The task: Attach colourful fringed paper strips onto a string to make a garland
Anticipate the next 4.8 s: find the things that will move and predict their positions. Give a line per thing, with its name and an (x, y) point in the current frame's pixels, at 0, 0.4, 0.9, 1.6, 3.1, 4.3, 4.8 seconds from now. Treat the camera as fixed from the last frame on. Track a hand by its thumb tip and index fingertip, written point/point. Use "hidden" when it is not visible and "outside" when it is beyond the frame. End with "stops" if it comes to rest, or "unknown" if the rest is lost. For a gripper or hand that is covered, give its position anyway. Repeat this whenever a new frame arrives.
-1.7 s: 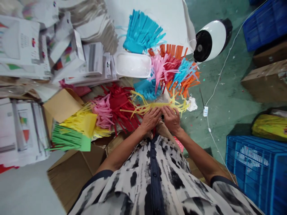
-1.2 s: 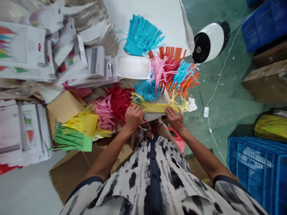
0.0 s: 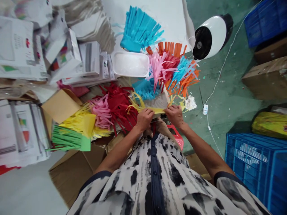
left hand: (154, 114)/(155, 114) (151, 111)/(149, 112) (150, 108)/(148, 110) (154, 120)/(159, 114) (158, 112)/(157, 112) (155, 113)/(157, 112) (155, 118)/(160, 112)
right hand: (165, 112)/(163, 112) (167, 111)/(167, 113) (167, 109)/(167, 112) (169, 119)/(165, 112) (164, 111)/(163, 111) (161, 115)/(157, 110) (164, 119)/(160, 112)

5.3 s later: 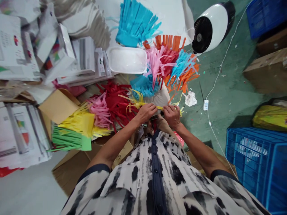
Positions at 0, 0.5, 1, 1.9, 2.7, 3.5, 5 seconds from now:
yellow fringed paper strip: (160, 108) (160, 108) (159, 107) (159, 107) (157, 107) (157, 104) (131, 132)
left hand: (155, 111)/(156, 110) (158, 108)/(157, 108) (157, 109)/(157, 108) (150, 107)/(153, 105) (147, 112)/(152, 108) (156, 107)/(156, 109) (140, 123)/(141, 119)
right hand: (164, 110)/(161, 109) (163, 108)/(161, 108) (162, 108)/(161, 108) (167, 105)/(167, 106) (168, 113)/(162, 107) (160, 106)/(159, 108) (146, 111)/(141, 112)

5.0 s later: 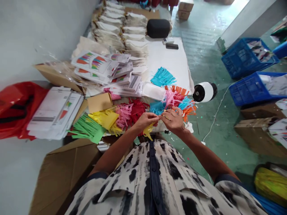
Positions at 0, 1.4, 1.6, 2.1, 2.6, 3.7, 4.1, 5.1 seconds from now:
yellow fringed paper strip: (150, 127) (158, 120) (155, 119) (151, 118) (154, 117) (156, 110) (158, 111) (163, 117)
left hand: (161, 119)/(159, 121) (165, 110)/(162, 111) (161, 107)/(157, 105) (153, 107)/(152, 109) (156, 104)/(154, 106) (163, 102)/(163, 102) (165, 104)/(164, 104) (166, 112)/(166, 117)
right hand: (163, 117)/(158, 118) (163, 102)/(162, 106) (159, 98)/(158, 101) (155, 93)/(155, 94) (156, 94)/(155, 95) (164, 100)/(163, 102) (166, 102)/(166, 103) (171, 103)/(171, 106)

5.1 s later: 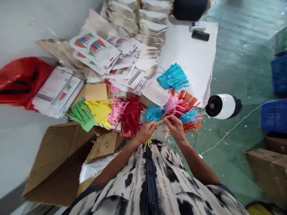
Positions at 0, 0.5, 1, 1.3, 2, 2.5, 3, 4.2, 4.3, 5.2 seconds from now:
yellow fringed paper strip: (153, 128) (174, 98) (166, 104) stops
yellow fringed paper strip: hidden hidden hidden hidden (92, 114) (92, 114) (92, 116) (86, 115) (95, 115) (127, 172)
left hand: (157, 126)/(157, 130) (141, 131)/(144, 131) (131, 133)/(133, 134) (122, 132)/(124, 133) (91, 130)/(97, 131) (86, 120)/(88, 119) (89, 123)/(93, 123) (77, 119)/(93, 120) (70, 122)/(86, 120) (125, 169)/(120, 162)
right hand: (164, 118)/(164, 121) (167, 114)/(165, 111) (180, 145)/(184, 140) (182, 141)/(183, 147) (99, 120)/(99, 120) (93, 119)/(94, 119) (93, 118)/(94, 119) (85, 112)/(85, 112) (91, 112)/(94, 111) unknown

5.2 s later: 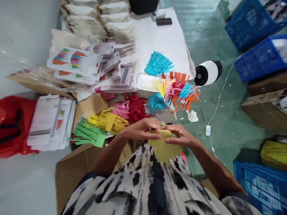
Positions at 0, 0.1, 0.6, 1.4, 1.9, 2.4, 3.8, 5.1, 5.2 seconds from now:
yellow fringed paper strip: (164, 144) (164, 139) (169, 115) (164, 118) (165, 117) stops
left hand: (162, 139)/(153, 139) (163, 137)/(161, 136) (164, 119)/(164, 118) (161, 125)/(164, 124) (161, 118)/(160, 119) (161, 116)/(159, 117) (166, 122)/(167, 121) (164, 120)/(164, 120) (162, 119)/(161, 119)

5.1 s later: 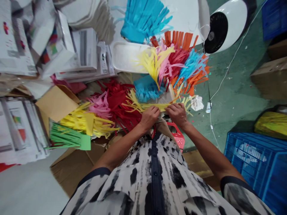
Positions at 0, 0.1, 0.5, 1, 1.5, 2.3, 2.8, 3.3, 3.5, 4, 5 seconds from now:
left hand: (159, 113)/(159, 112) (156, 111)/(156, 111) (154, 105)/(152, 107) (155, 106)/(156, 103) (156, 115)/(160, 110) (162, 109)/(162, 108) (163, 108)/(162, 108) (153, 104)/(152, 105) (153, 104)/(151, 105) (159, 108)/(161, 107) (160, 105)/(160, 105)
right hand: (167, 110)/(164, 110) (168, 109)/(167, 109) (168, 105)/(170, 107) (168, 104)/(171, 106) (169, 113)/(165, 108) (171, 106)/(170, 106) (172, 106)/(171, 107) (168, 105)/(169, 106) (168, 105)/(169, 105) (164, 108)/(161, 107) (166, 105)/(165, 105)

